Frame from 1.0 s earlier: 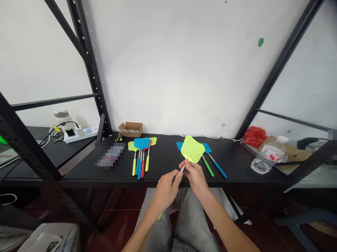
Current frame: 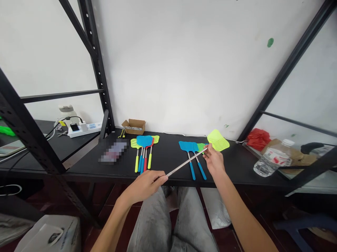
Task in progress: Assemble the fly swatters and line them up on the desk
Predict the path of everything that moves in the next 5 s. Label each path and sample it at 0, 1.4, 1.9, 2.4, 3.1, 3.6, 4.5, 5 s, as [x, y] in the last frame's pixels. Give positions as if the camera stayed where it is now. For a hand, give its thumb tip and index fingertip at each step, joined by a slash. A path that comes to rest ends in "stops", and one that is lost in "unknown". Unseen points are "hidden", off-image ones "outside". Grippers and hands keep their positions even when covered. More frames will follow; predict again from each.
neon yellow telescopic fly swatter: [176, 169] [176, 171] [169, 169] [167, 170] [168, 171] [160, 175] [164, 165] [162, 166]
left hand: [168, 176]/[159, 188] [174, 174]/[175, 183] [168, 171]/[168, 182] [166, 171]/[166, 181] [168, 172]/[168, 182] [158, 176]/[159, 186] [153, 169]/[151, 173] [151, 168]/[149, 172]
right hand: [208, 143]/[207, 146] [194, 153]/[190, 157] [190, 149]/[189, 152] [193, 149]/[188, 150] [192, 152]/[191, 152] [209, 143]/[209, 144] [221, 146]/[215, 147] [231, 149]/[224, 146]

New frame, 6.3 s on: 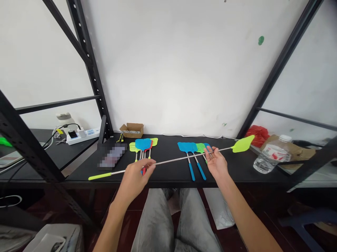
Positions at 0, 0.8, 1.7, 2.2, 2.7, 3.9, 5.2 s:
neon yellow telescopic fly swatter: [174, 160] [163, 161] [167, 166] [178, 160] [188, 164] [192, 145] [180, 159]
neon yellow telescopic fly swatter: [150, 153] [150, 153] [150, 153] [150, 153] [150, 153] [150, 153] [185, 157]
left hand: [154, 167]/[156, 166] [92, 158]/[102, 162] [86, 164]/[88, 174] [126, 159]/[133, 165] [149, 161]/[158, 174] [186, 181]/[182, 194] [175, 173]/[180, 170]
right hand: [216, 147]/[214, 149] [236, 151]/[231, 150] [248, 156]/[232, 153] [226, 151]/[211, 151] [221, 155]/[206, 156] [187, 148]/[185, 147] [187, 147]/[182, 151]

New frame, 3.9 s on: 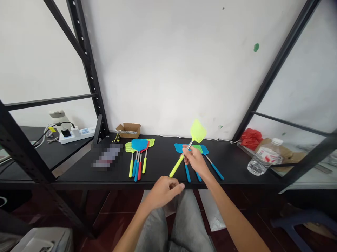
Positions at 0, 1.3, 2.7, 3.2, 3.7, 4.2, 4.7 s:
neon yellow telescopic fly swatter: [189, 147] [176, 160] stops
neon yellow telescopic fly swatter: [146, 154] [181, 159] [169, 167] [167, 169] [174, 165] [175, 161] [177, 161]
left hand: [181, 183]/[177, 196] [171, 175]/[176, 172] [158, 175]/[156, 183] [147, 178]/[141, 188] [121, 181]/[118, 188] [113, 176]/[113, 177] [115, 178]/[115, 180]
right hand: [183, 150]/[182, 149] [184, 149]/[179, 152] [192, 150]/[193, 150] [205, 148]/[206, 147] [222, 147]/[226, 146] [228, 147]/[231, 146] [245, 147]/[234, 145]

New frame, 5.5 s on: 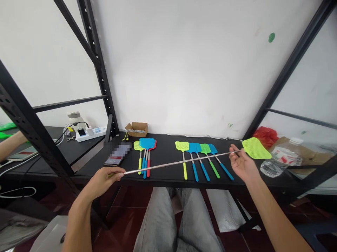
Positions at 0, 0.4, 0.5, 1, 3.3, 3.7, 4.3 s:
neon yellow telescopic fly swatter: [184, 161] [187, 160] [187, 159] [170, 165] [164, 164] [172, 161] [176, 160]
left hand: [124, 175]/[126, 174] [127, 172]/[127, 172] [129, 172]/[129, 172] [141, 182]/[139, 183] unknown
right hand: [239, 148]/[234, 147] [235, 148]/[234, 151] [236, 147]/[234, 150] [212, 143]/[204, 145] [257, 140]/[256, 141] [245, 141]/[244, 140] [225, 146]/[222, 146]

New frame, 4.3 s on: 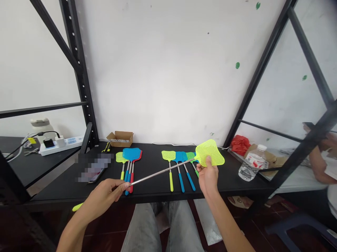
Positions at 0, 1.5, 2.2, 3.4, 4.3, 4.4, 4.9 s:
neon yellow telescopic fly swatter: [161, 172] [181, 171] [168, 162] [161, 170] stops
red telescopic fly swatter: [133, 170] [133, 170] [133, 170] [169, 165] [172, 177] [171, 177] [167, 177]
left hand: [132, 183]/[126, 197] [160, 190]/[156, 202] [158, 184]/[159, 177] [160, 184]/[167, 175] [162, 187]/[155, 200] [160, 187]/[153, 200] [152, 191]/[143, 204]
right hand: [207, 156]/[205, 156] [206, 156]/[205, 160] [164, 168]/[163, 169] [172, 155]/[168, 158] [187, 156]/[187, 158] [189, 155]/[189, 157] [193, 152]/[193, 155]

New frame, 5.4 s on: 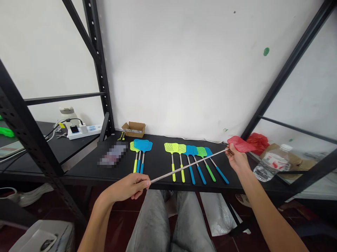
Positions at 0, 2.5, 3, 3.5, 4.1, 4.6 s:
red telescopic fly swatter: [184, 167] [166, 168] [175, 167] [177, 168] [187, 166] [190, 168]
left hand: [151, 182]/[146, 192] [106, 183]/[107, 181] unknown
right hand: [229, 143]/[230, 145] [254, 151]/[245, 147] [248, 153]/[241, 148] [251, 154]/[246, 148] [234, 151]/[227, 145] [222, 152]/[215, 148]

